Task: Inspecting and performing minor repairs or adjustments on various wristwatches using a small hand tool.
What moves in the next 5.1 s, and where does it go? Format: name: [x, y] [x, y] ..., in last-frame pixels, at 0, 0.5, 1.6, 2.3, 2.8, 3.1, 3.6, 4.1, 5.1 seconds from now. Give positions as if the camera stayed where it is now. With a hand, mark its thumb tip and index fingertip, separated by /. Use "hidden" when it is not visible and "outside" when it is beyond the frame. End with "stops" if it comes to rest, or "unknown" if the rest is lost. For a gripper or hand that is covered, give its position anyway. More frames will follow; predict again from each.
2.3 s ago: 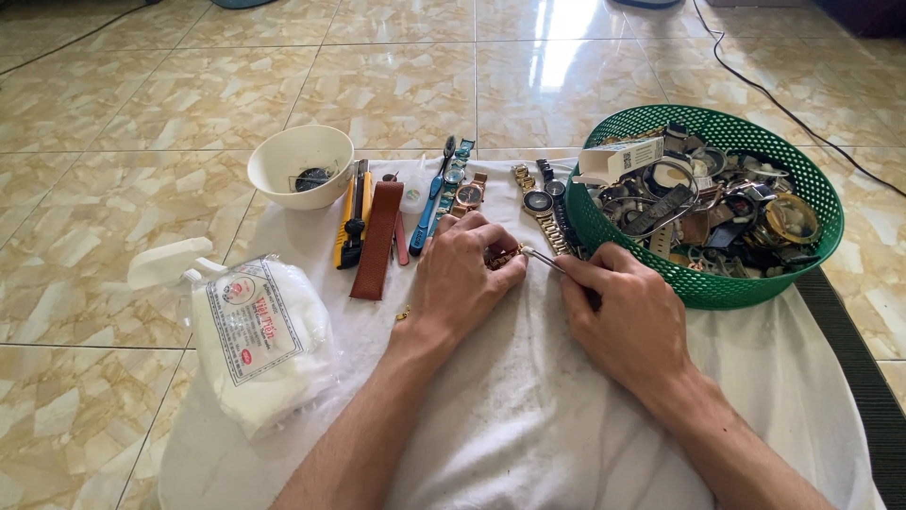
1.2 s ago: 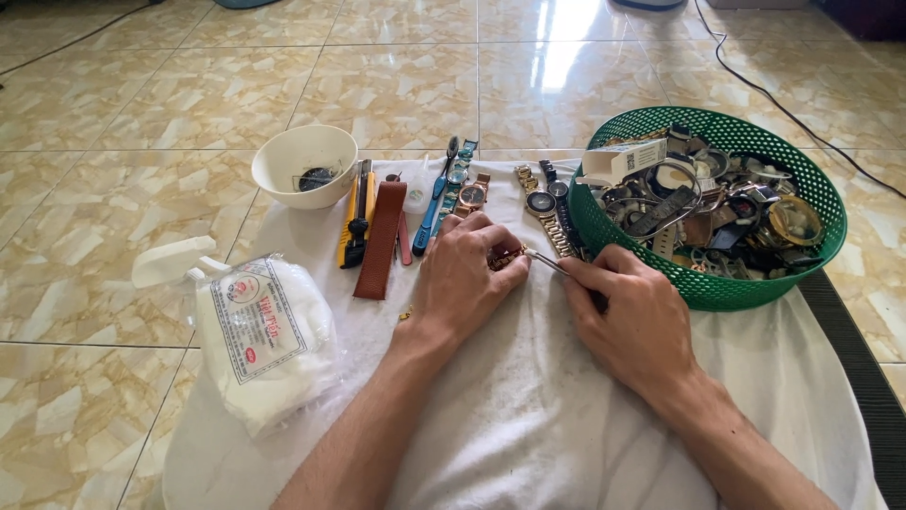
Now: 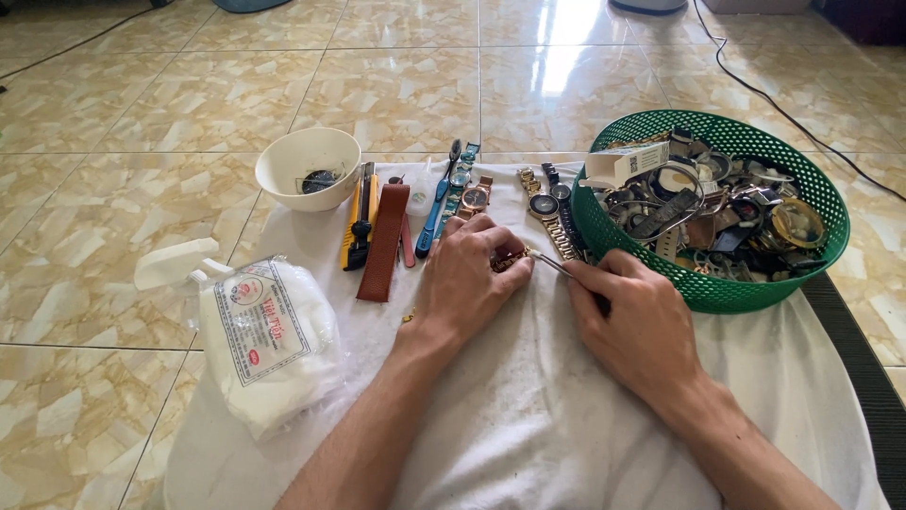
right hand: [573, 284]/[562, 270] [567, 274]/[556, 260] [572, 268]/[561, 248] [563, 274]/[556, 260] [570, 270]/[560, 251] [562, 272]/[555, 259] [572, 264]/[562, 249] [572, 265]/[562, 248] [576, 276]/[562, 264]

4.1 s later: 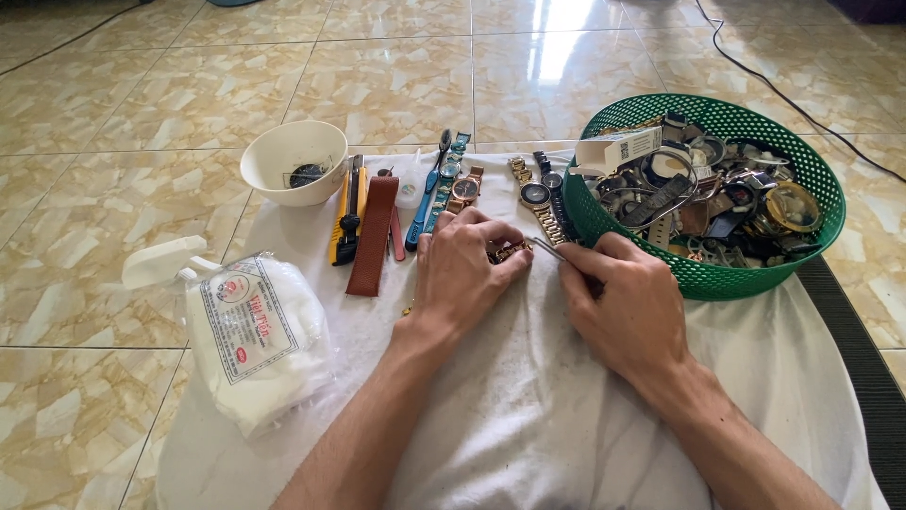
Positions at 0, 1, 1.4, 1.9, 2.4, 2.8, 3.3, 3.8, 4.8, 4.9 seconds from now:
right hand: [567, 261]/[557, 244] [571, 272]/[557, 260] [572, 270]/[558, 257] [561, 262]/[552, 252] [569, 263]/[557, 252] [567, 268]/[557, 256] stops

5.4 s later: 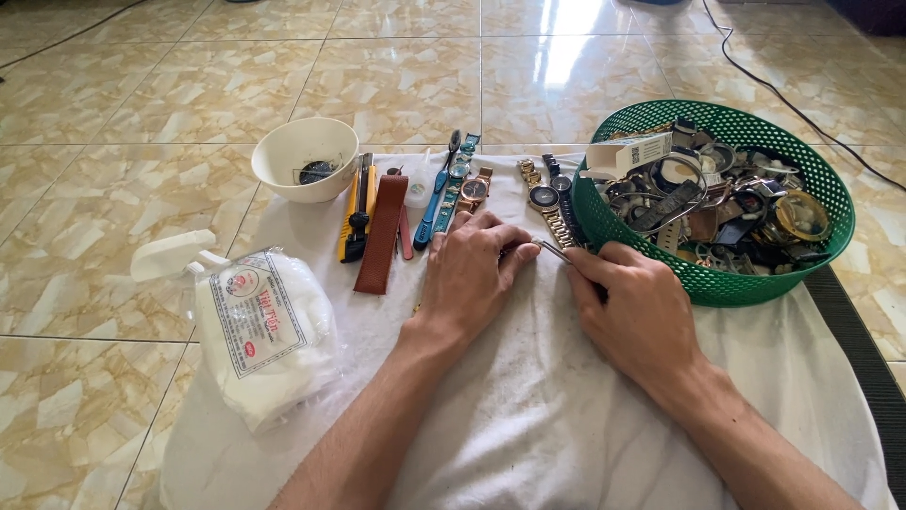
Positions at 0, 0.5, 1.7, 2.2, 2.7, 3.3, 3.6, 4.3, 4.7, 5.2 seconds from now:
left hand: [532, 247]/[534, 243] [531, 249]/[532, 246] [530, 248]/[528, 241] [529, 247]/[531, 242] [530, 247]/[530, 242] [531, 250]/[529, 242] [529, 252]/[528, 243] [525, 258]/[515, 246] stops
right hand: [571, 265]/[563, 254] [570, 269]/[561, 261] [574, 263]/[565, 258] [575, 269]/[566, 260] [565, 265]/[560, 263] [574, 274]/[564, 275] [570, 266]/[560, 259] stops

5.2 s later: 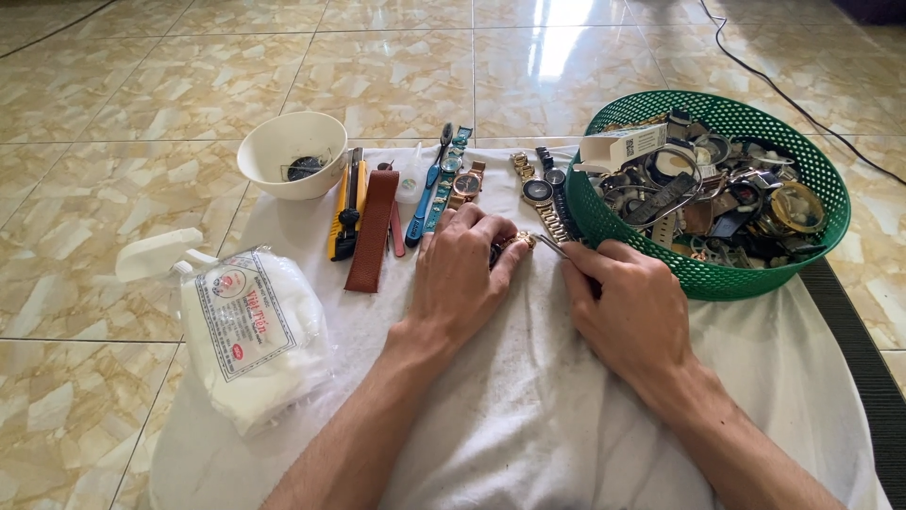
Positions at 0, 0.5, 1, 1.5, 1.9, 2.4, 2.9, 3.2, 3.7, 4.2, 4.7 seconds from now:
left hand: [523, 245]/[514, 238] [526, 242]/[514, 234] [526, 239]/[516, 231] [533, 239]/[522, 229] [538, 240]/[524, 226] [533, 237]/[519, 221] [544, 248]/[531, 238] [539, 251]/[531, 237] [532, 257]/[527, 241] stops

